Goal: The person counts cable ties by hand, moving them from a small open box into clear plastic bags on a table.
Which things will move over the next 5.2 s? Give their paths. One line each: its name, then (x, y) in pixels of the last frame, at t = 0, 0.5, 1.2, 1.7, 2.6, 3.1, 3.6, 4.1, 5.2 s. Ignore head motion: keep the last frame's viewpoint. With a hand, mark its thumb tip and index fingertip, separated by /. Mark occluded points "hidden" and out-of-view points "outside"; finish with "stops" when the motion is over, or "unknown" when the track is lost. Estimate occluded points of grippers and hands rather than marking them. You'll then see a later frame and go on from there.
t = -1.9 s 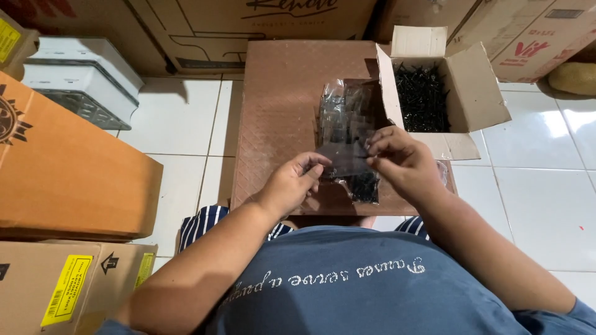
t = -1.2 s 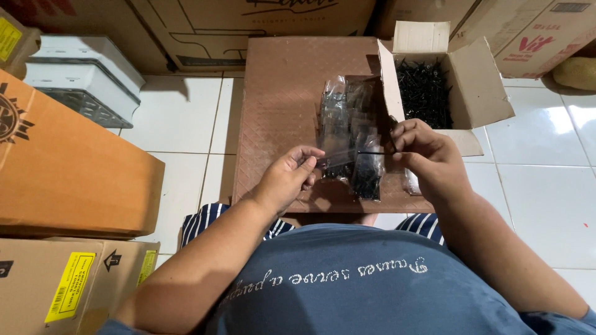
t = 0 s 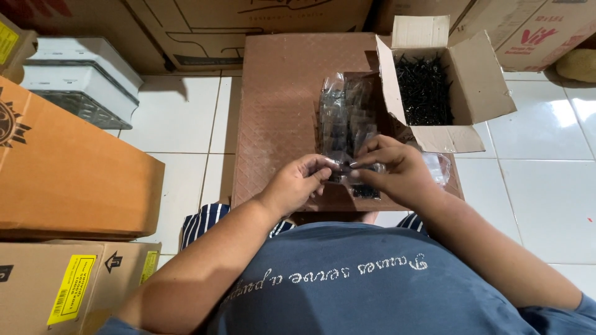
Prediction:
small clear plastic bag: (341, 169) (338, 157) (339, 157) (343, 164) (345, 165) (342, 173) (339, 164) (345, 166) (342, 177)
first bunch of black cable ties: (348, 167) (375, 157) (375, 155) (355, 167) (355, 161) (349, 173) (348, 169) (360, 169) (346, 177)
left hand: (326, 171)/(333, 164) (316, 157)/(323, 154) (315, 159)/(323, 155) (323, 168)/(330, 161) (322, 168)/(328, 157) (334, 169)/(341, 165) (327, 167)/(332, 161) (330, 170)/(337, 163) (332, 177)/(341, 160)
right hand: (352, 177)/(351, 169) (384, 162)/(384, 156) (386, 158)/(388, 153) (365, 171)/(362, 164) (362, 164)/(367, 159) (349, 180)/(356, 174) (365, 170)/(352, 166) (364, 177)/(366, 167) (357, 187)/(359, 178)

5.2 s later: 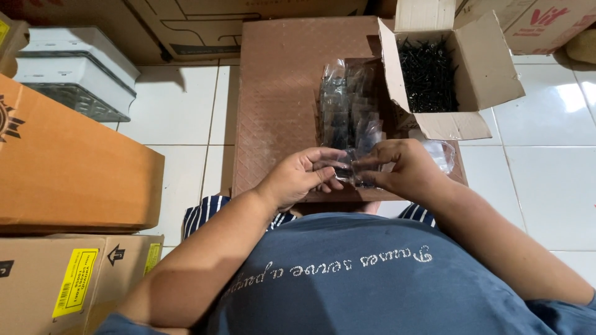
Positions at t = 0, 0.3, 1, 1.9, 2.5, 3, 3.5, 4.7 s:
small clear plastic bag: (344, 169) (345, 169) (343, 147) (337, 144) (337, 141) (337, 143) (337, 145) (348, 151)
second bunch of black cable ties: hidden hidden hidden hidden hidden (440, 85) (380, 139) (386, 147)
left hand: (333, 169)/(342, 152) (337, 169)/(346, 153) (317, 150)/(323, 142) (311, 148)/(315, 141) (312, 147)/(316, 139) (310, 149)/(314, 142) (313, 149)/(316, 141) (322, 157)/(327, 148)
right hand: (359, 179)/(361, 170) (346, 176)/(352, 165) (408, 113)/(408, 105) (421, 114)/(416, 106) (421, 109)/(418, 105) (447, 84)/(446, 77) (390, 143)/(385, 139) (393, 150)/(384, 153)

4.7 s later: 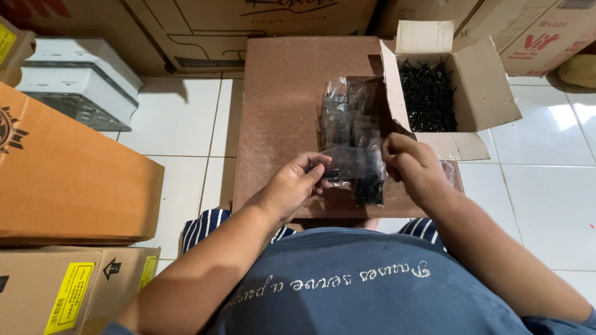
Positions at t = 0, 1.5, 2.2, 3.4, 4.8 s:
small clear plastic bag: (346, 163) (343, 163) (336, 161) (332, 162) (337, 160)
second bunch of black cable ties: (384, 160) (353, 162) hidden hidden hidden
right hand: (390, 163)/(382, 166) (354, 165)/(358, 163) (414, 131)/(421, 119) (423, 129)/(416, 130) (372, 163)/(382, 149)

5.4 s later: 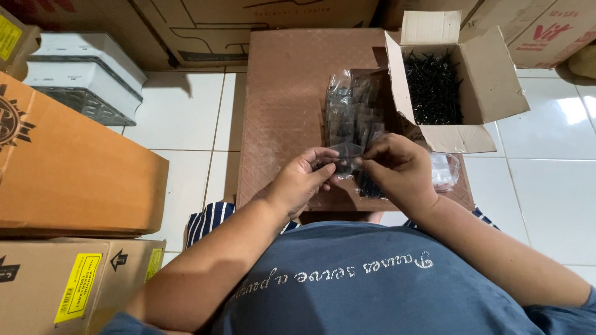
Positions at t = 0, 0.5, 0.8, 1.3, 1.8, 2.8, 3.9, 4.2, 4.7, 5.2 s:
third bunch of black cable ties: (352, 159) (370, 147) (377, 151) (355, 161) (354, 169) (351, 166) hidden hidden hidden hidden
fourth bunch of black cable ties: hidden hidden hidden hidden hidden hidden hidden (438, 78) (438, 102) (368, 159)
left hand: (334, 166)/(336, 154) (329, 161)/(332, 155) (325, 157)/(330, 150) (333, 168)/(336, 159) (331, 163)/(334, 156) (333, 167)/(338, 154) (319, 154)/(323, 148) (319, 156)/(324, 148) (319, 155)/(323, 147) (321, 160)/(327, 152)
right hand: (359, 160)/(368, 155) (365, 153)/(377, 150) (386, 162)/(394, 153) (357, 167)/(366, 158) (355, 171)/(356, 162) (357, 177)/(357, 161) (436, 82)/(441, 70) (444, 80)/(440, 75) (444, 103)/(441, 100) (382, 161)/(381, 153)

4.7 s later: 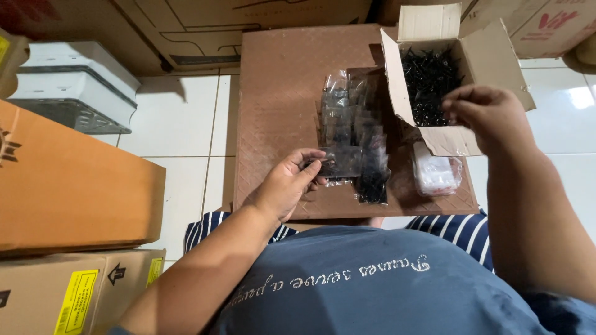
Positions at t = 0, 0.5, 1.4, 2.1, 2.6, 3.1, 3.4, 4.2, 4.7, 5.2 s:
small clear plastic bag: (340, 162) (346, 173) (345, 181) (350, 179) (348, 181) (350, 184) (349, 186) (346, 169) (339, 168) (335, 171)
fourth bunch of black cable ties: (442, 105) (370, 170) (351, 176) (360, 177) (352, 180) (357, 179) (353, 182) hidden hidden hidden
left hand: (318, 166)/(323, 156) (321, 171)/(327, 162) (337, 181)/(339, 170) (331, 179)/(335, 170) (333, 179)/(337, 169) (339, 184)/(343, 171) (339, 185)/(345, 173) (317, 169)/(325, 158) (313, 169)/(320, 159) (309, 172)/(316, 162)
right hand: (448, 106)/(445, 103) (384, 172)/(383, 164) (349, 184)/(350, 172) (363, 181)/(370, 168) (349, 188)/(357, 176) (360, 184)/(363, 173) (354, 193)/(356, 185) (372, 173)/(370, 163) (441, 93)/(443, 81) (446, 76)/(439, 72)

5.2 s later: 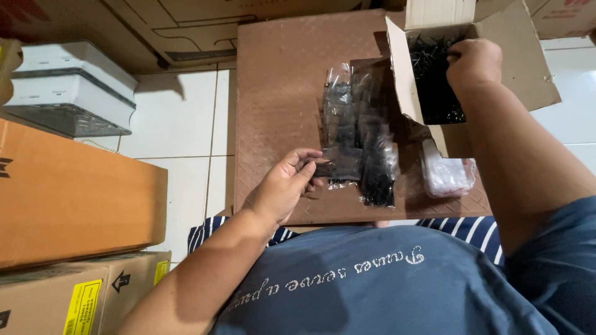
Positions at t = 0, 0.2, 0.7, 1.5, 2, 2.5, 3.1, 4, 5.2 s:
small clear plastic bag: (339, 164) (339, 164) (337, 162) (344, 165) (350, 173) (351, 173) (355, 176) (351, 175) (350, 185)
fifth bunch of black cable ties: hidden hidden (450, 60) (391, 165) (363, 173) (357, 167) (361, 172) (360, 174) (351, 176)
left hand: (313, 166)/(320, 156) (314, 167)/(321, 156) (312, 165)/(319, 153) (317, 169)/(324, 158) (323, 179)/(331, 166) (330, 180)/(333, 162) (332, 181)/(338, 168) (326, 175)/(331, 166) (329, 177)/(340, 169)
right hand: (458, 57)/(450, 53) (448, 62)/(453, 52) (448, 63)/(452, 59) (412, 173)/(412, 162) (368, 185)/(373, 170) (373, 178)/(373, 161) (366, 177)/(376, 167) (376, 181)/(365, 174) (359, 186)/(365, 173)

